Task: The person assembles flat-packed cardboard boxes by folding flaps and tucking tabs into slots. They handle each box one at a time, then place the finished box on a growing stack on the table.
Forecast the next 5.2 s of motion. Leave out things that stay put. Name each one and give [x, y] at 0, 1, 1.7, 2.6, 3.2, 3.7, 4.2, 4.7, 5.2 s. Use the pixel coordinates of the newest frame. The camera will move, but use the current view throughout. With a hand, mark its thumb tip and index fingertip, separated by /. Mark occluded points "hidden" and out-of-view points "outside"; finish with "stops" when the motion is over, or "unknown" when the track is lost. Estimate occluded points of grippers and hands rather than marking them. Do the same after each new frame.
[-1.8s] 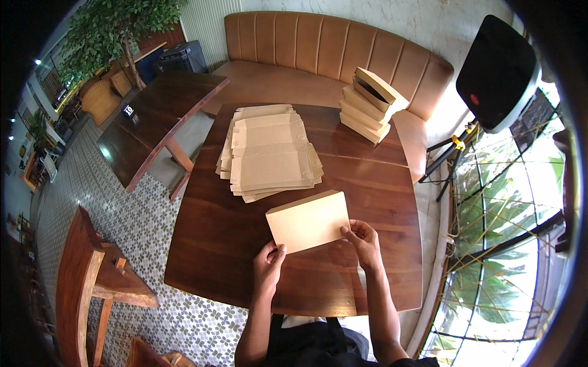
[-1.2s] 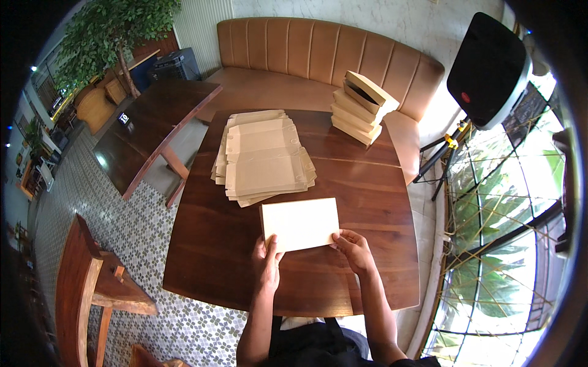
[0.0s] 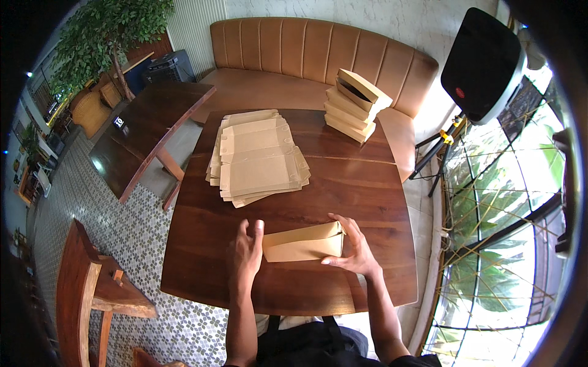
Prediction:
folded brown cardboard box: [302, 243] [310, 244] [320, 248] [318, 243] [315, 235] [314, 232] [312, 229] [310, 226] [310, 224]
left hand: [266, 223]/[257, 227] [303, 275]/[287, 225] [295, 270]/[293, 246] [288, 262]/[287, 245] [286, 246]/[285, 235] [280, 245]/[279, 237] stops
right hand: [321, 262]/[332, 214] [326, 254]/[342, 220] [353, 238]/[351, 213] [337, 238]/[350, 210] [286, 273]/[291, 243] [295, 264]/[296, 246] [289, 257]/[294, 240] [286, 250]/[292, 236] [287, 249]/[295, 233]

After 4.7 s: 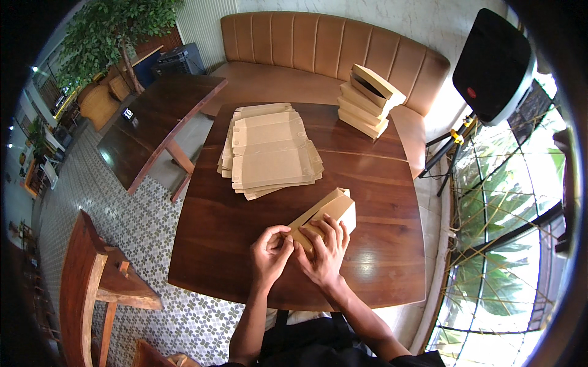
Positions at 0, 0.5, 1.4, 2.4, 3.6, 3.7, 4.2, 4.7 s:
folded brown cardboard box: [322, 220] [323, 218] [313, 236] [314, 230] [312, 240] [313, 240] stops
left hand: [290, 238]/[288, 229] [291, 237]/[291, 228] [284, 260]/[276, 227] [293, 238]/[289, 223] [269, 231]/[267, 224] [273, 233]/[270, 225] [284, 239]/[281, 228] [286, 241]/[281, 229]
right hand: [298, 244]/[304, 230] [298, 243]/[308, 226] [359, 228]/[364, 202] [331, 235]/[350, 210] [346, 209]/[348, 197] [337, 202]/[339, 190] [334, 201]/[335, 194] [334, 203]/[336, 197]

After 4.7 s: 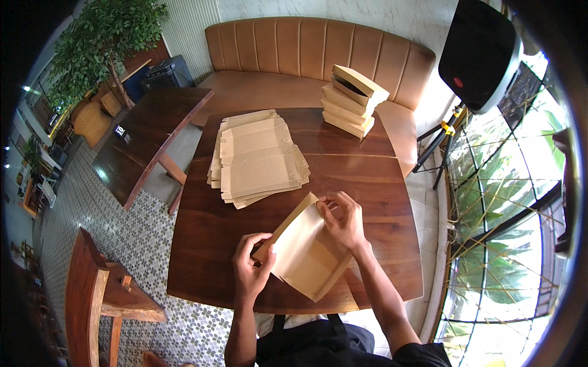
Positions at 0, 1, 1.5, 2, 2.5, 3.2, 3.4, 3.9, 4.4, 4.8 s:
folded brown cardboard box: [304, 247] [284, 218] [309, 203] [307, 205] [299, 210] [291, 224] [295, 218] [304, 206] [304, 214] [304, 234]
left hand: [274, 247]/[269, 236] [323, 210]/[335, 206] [305, 266]/[305, 264] [303, 255]/[304, 255] [301, 255]/[305, 260] [299, 251]/[302, 257] [300, 250]/[303, 259] [301, 250]/[304, 258] [308, 255]/[308, 260] [300, 260]/[298, 259]
right hand: [321, 206]/[322, 200] [326, 237]/[326, 240] [319, 252]/[323, 242] [319, 249]/[324, 241] [312, 262]/[320, 249] [310, 264]/[319, 251] [312, 260]/[321, 248] [309, 255]/[321, 247] [312, 252]/[323, 243] [317, 254]/[323, 245]

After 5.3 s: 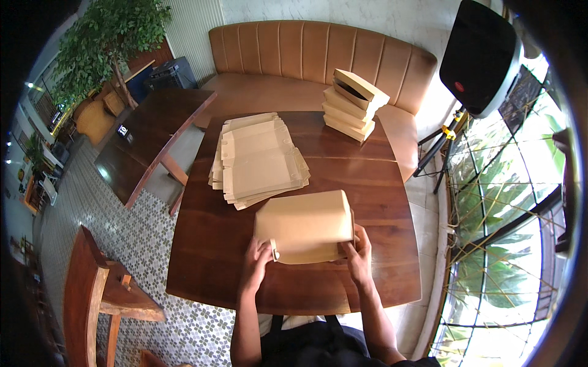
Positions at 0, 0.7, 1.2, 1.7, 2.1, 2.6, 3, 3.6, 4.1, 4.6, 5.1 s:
folded brown cardboard box: [305, 227] [305, 228] [294, 224] [288, 228] [294, 220] [291, 231] [295, 236] [300, 232] [301, 228] [296, 248] [304, 246]
left hand: [269, 244]/[267, 229] [258, 230]/[261, 217] [290, 246]/[265, 229] [295, 253]/[260, 232] [292, 260]/[272, 234] [281, 249]/[263, 233] [259, 210]/[270, 210] [268, 230]/[269, 207] [266, 237]/[270, 205] [267, 233]/[272, 217] [272, 230]/[280, 217]
right hand: [342, 238]/[343, 227] [339, 229]/[339, 219] [310, 226]/[328, 193] [317, 270]/[317, 235] [318, 243]/[320, 228] [322, 252]/[320, 238] [330, 249]/[324, 238] [335, 239]/[331, 229] [338, 235]/[332, 228] [325, 246]/[313, 217] [289, 236]/[280, 208]

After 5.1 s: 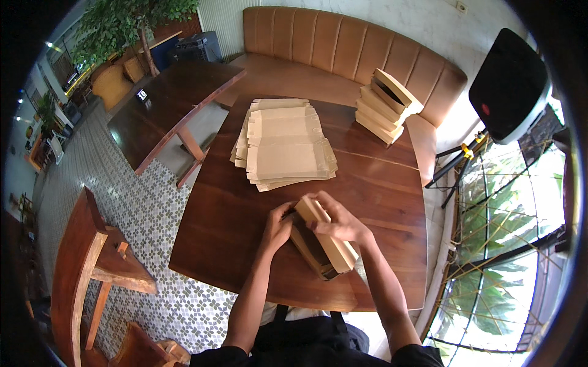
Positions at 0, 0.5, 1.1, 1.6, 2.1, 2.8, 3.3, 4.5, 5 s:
folded brown cardboard box: [323, 239] [324, 235] [314, 245] [317, 242] [317, 241] [320, 241] [331, 234] [401, 84] [403, 82]
left hand: [292, 217]/[301, 205] [288, 214]/[298, 204] [275, 213]/[289, 202] [290, 226]/[286, 213] [292, 228]/[288, 215] [290, 225]/[287, 209] [304, 226]/[297, 209] [323, 228]/[328, 221] [324, 228]/[329, 223]
right hand: [312, 226]/[306, 196] [325, 216]/[315, 192] [296, 234]/[292, 203] [300, 234]/[294, 202] [300, 231]/[295, 201] [302, 229]/[303, 199] [346, 246]/[356, 231] [417, 90]/[417, 95] [408, 81]/[417, 89]

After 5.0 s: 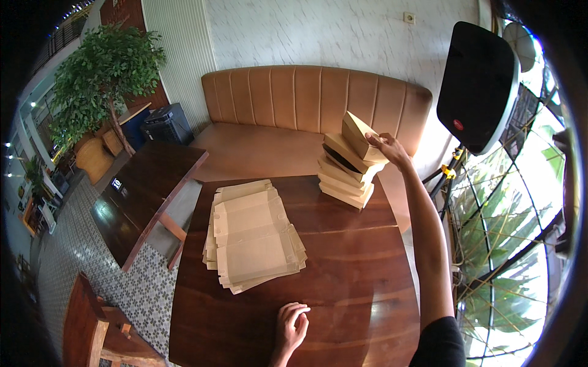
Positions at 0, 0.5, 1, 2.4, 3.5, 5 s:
folded brown cardboard box: [362, 138] [367, 137] [387, 121] [335, 206] stops
flat cardboard box blank: [254, 236] [254, 236] [254, 236] [254, 236] [264, 247] [313, 321]
left hand: [305, 314]/[308, 309] [304, 314]/[308, 310] [303, 315]/[307, 311] [289, 313]/[294, 312] [253, 328]/[252, 321] [255, 325]/[254, 318]
right hand: [367, 137]/[380, 137] [364, 151]/[379, 139] [392, 157]/[405, 134] [274, 278]/[262, 260] [284, 273]/[287, 270] [374, 334]/[367, 335]

